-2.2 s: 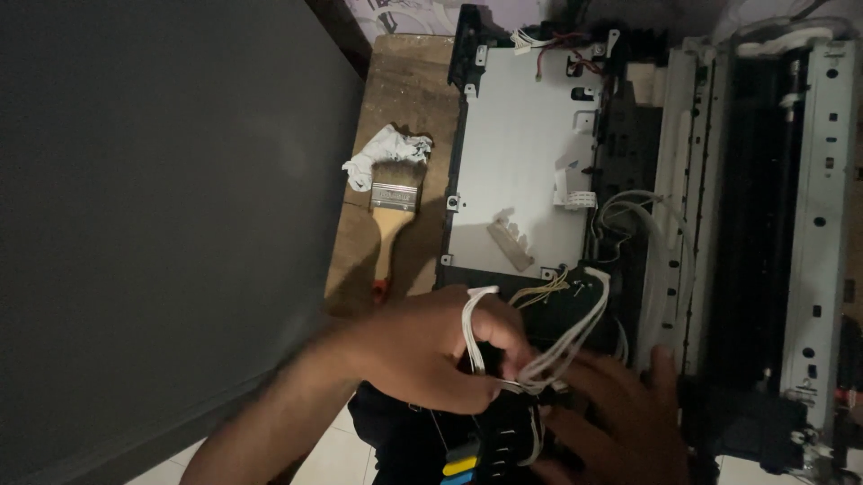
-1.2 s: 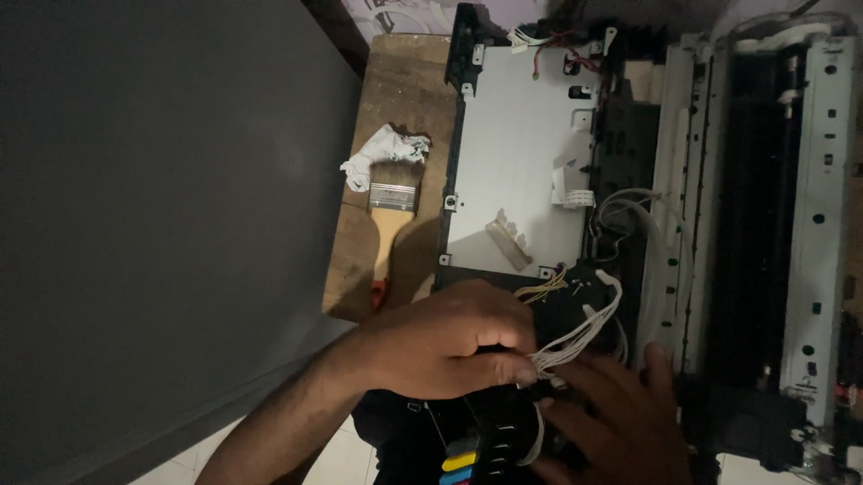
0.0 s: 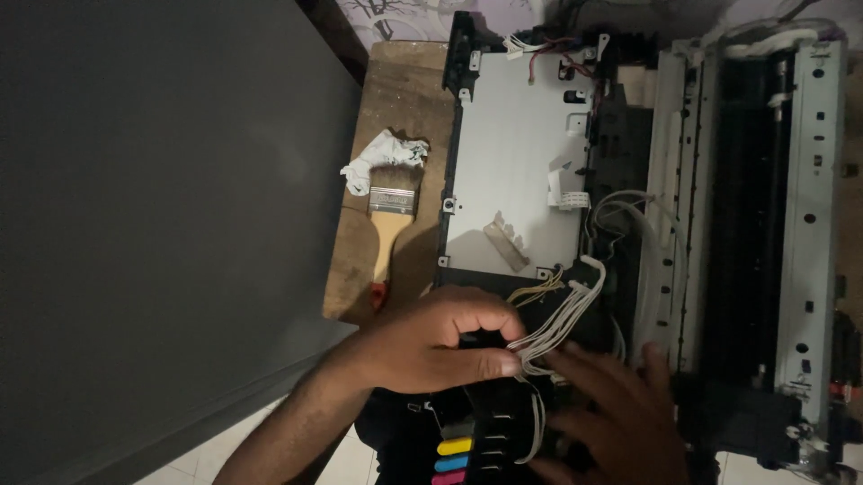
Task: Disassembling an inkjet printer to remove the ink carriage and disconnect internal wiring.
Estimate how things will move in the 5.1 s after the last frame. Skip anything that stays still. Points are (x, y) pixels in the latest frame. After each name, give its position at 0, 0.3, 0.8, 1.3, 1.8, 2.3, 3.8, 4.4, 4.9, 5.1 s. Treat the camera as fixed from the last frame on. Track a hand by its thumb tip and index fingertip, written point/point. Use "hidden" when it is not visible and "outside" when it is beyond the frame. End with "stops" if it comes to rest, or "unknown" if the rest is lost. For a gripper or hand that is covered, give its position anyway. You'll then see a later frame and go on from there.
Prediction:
black ink carriage with colored tabs: (502, 434) (501, 433) (502, 432) (502, 432) (502, 430) (502, 425) (459, 412) (476, 399) (475, 399) (475, 390)
white cable bundle with connectors: (558, 325) (553, 317) (553, 318) (550, 318) (537, 307) (532, 302) (479, 313) stops
left hand: (519, 359)/(513, 362) (518, 359)/(514, 358) (521, 353)/(519, 355) (517, 357)/(517, 352) (518, 336)/(507, 342) (521, 325)/(510, 334) (427, 408)/(397, 414) (451, 397)/(464, 385) (440, 413)/(456, 391) (447, 403)/(465, 364)
right hand: (530, 457)/(549, 431) (528, 455)/(544, 430) (528, 461)/(545, 396) (531, 468)/(535, 397) (530, 464)/(537, 402) (526, 470)/(533, 405) (520, 442)/(530, 335) (530, 442)/(544, 349) (542, 445)/(544, 352) (544, 439)/(546, 341)

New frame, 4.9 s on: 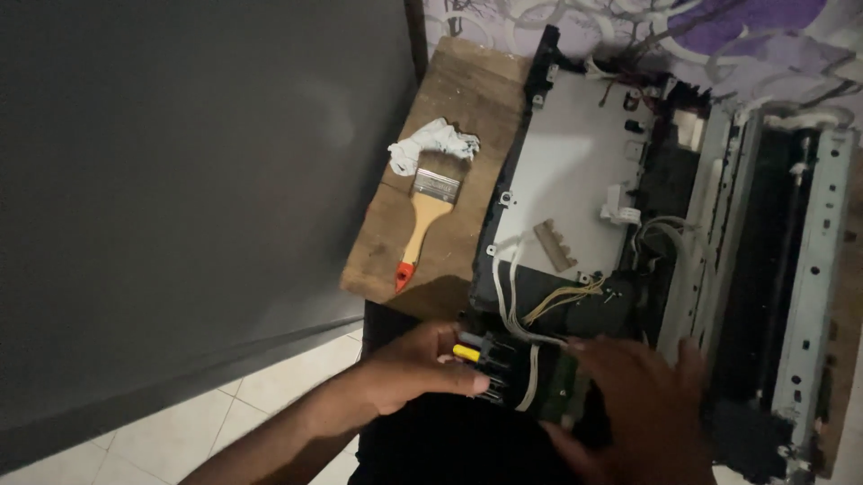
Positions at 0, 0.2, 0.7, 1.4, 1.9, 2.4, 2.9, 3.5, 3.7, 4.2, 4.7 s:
black ink carriage with colored tabs: (520, 375) (517, 367) (516, 355) (503, 361) stops
white cable bundle with connectors: (508, 303) (508, 303) (508, 303) (518, 284) (546, 289) (547, 286) (549, 287) (542, 284) stops
left hand: (485, 383)/(493, 368) (489, 376)/(502, 344) (493, 367)/(502, 351) (518, 308)/(510, 310) (548, 314)/(532, 315) (538, 311)/(513, 313) (539, 309)/(517, 312) (535, 305)/(501, 305) (536, 308)/(508, 309) (528, 310)/(511, 309) (533, 295)/(515, 301)
right hand: (554, 434)/(569, 347) (554, 430)/(571, 337) (543, 409)/(572, 352) (607, 429)/(641, 358) (591, 432)/(610, 356) (483, 436)/(509, 317) (485, 439)/(515, 316) (489, 423)/(512, 313) (489, 428)/(513, 311) (490, 419)/(510, 308) (498, 428)/(513, 317)

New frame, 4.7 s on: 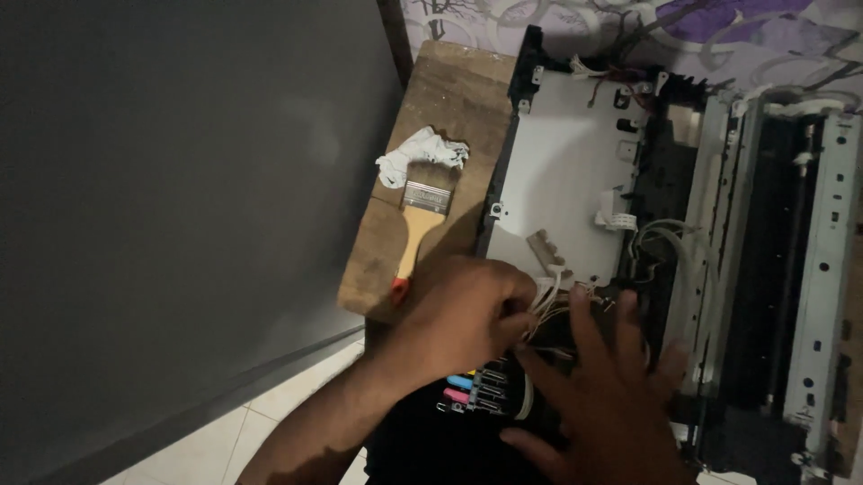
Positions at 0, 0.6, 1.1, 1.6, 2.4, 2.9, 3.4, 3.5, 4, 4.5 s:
left hand: (533, 317)/(514, 325) (534, 318)/(528, 320) (531, 322)/(522, 323) (519, 308)/(507, 303) (528, 319)/(523, 310) (538, 320)/(513, 327) (528, 314)/(507, 314) (523, 311)/(515, 308) (518, 314)/(505, 322) (516, 312)/(503, 313)
right hand: (505, 446)/(515, 336) (509, 438)/(525, 337) (512, 431)/(528, 339) (516, 430)/(529, 340) (501, 433)/(516, 333) (497, 429)/(524, 338) (495, 419)/(524, 327) (495, 418)/(523, 330) (509, 437)/(519, 336) (531, 437)/(539, 342)

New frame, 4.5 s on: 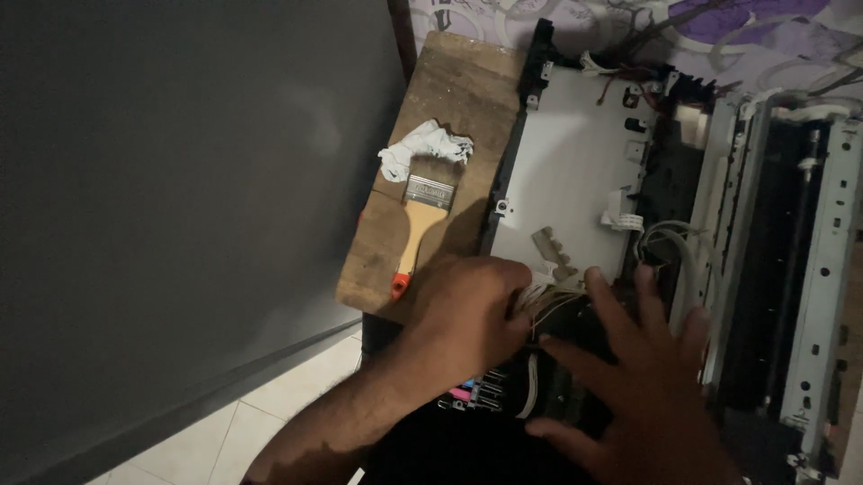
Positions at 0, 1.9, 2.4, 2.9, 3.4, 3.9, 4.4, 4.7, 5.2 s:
white cable bundle with connectors: (537, 296) (509, 303) (509, 303) (509, 303) (509, 303) (514, 300) (524, 297) (524, 300) (517, 312)
left hand: (520, 310)/(508, 311) (491, 279)/(486, 246) (473, 294)/(465, 262) (456, 389)/(473, 319) (460, 410)/(468, 326) (550, 319)/(488, 320) (526, 303)/(513, 309) (544, 316)/(525, 309) (533, 309)/(502, 319)

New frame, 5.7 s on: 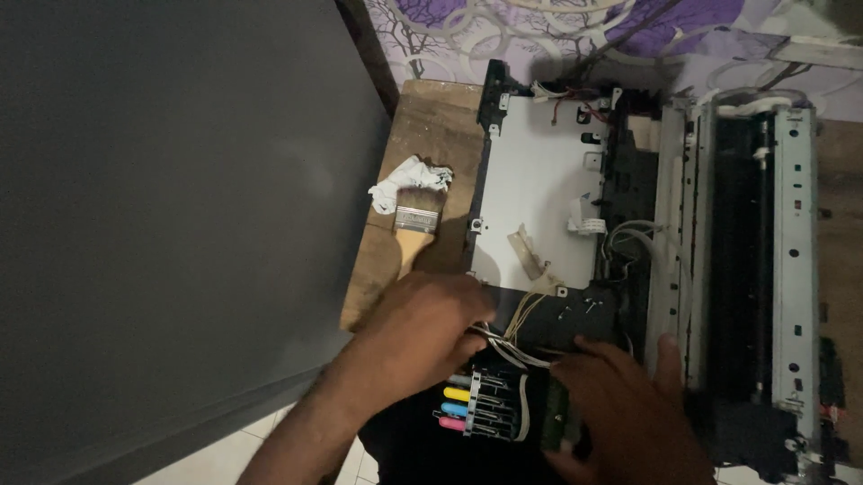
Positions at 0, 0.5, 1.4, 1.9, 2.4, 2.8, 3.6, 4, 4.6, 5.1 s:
black ink carriage with colored tabs: (506, 407) (506, 407) (505, 407) (505, 407) (505, 408) (504, 403) (503, 406) (505, 406) (522, 405) (535, 414)
white cable bundle with connectors: (502, 345) (507, 351) (504, 350) (516, 353) (517, 364) (478, 342) (503, 339) (501, 337) (563, 306) (563, 306)
left hand: (480, 349)/(488, 333) (463, 323)/(477, 340) (444, 328)/(469, 341) (485, 329)/(509, 318) (523, 338)/(515, 347) (463, 342)/(482, 311) (496, 326)/(484, 335) (499, 346)/(497, 315) (517, 451)/(481, 380) (527, 437)/(499, 384)
right hand: (559, 466)/(551, 372) (561, 460)/(553, 370) (561, 465)/(554, 368) (556, 470)/(549, 366) (559, 460)/(547, 376) (552, 459)/(546, 361) (556, 461)/(543, 373) (553, 461)/(549, 362) (546, 451)/(583, 341) (623, 337)/(647, 267)

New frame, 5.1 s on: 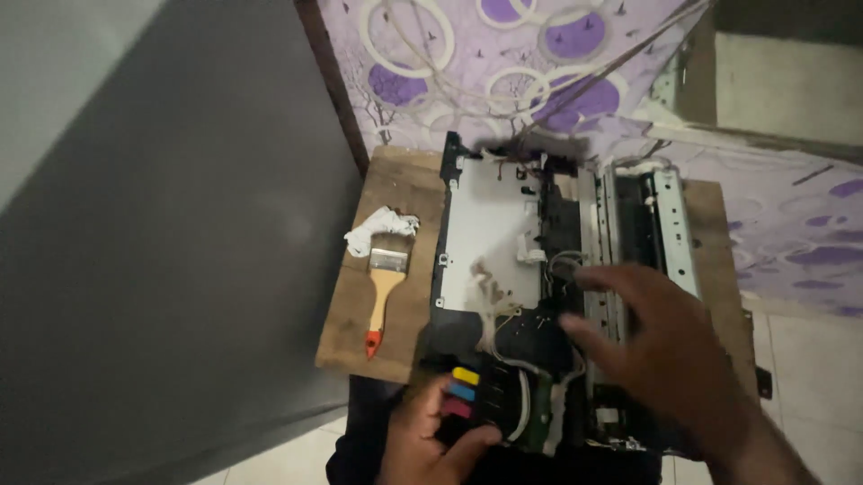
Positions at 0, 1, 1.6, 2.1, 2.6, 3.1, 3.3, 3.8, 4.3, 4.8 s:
black ink carriage with colored tabs: (504, 404) (505, 396) (528, 382) (533, 371) stops
translucent notched plastic clip: (487, 286) (487, 244) (663, 419) (545, 432) (541, 427) (541, 433) (535, 432) (541, 427) stops
left hand: (499, 426)/(472, 387) (498, 421)/(466, 363) (505, 353)/(494, 283) (506, 323)/(491, 276) (507, 325)/(492, 282) (511, 328)/(496, 285) (511, 328)/(497, 286) (514, 329)/(500, 286) (518, 334)/(501, 291) (510, 336)/(493, 290)
right hand: (566, 329)/(577, 275) (485, 233)/(473, 229) (666, 409)/(682, 436) (575, 467)/(576, 435) (564, 430)/(562, 423) (557, 442)/(569, 440) (553, 448)/(560, 435) (560, 440)/(566, 426) (562, 437)/(571, 422) (553, 434)/(571, 432)

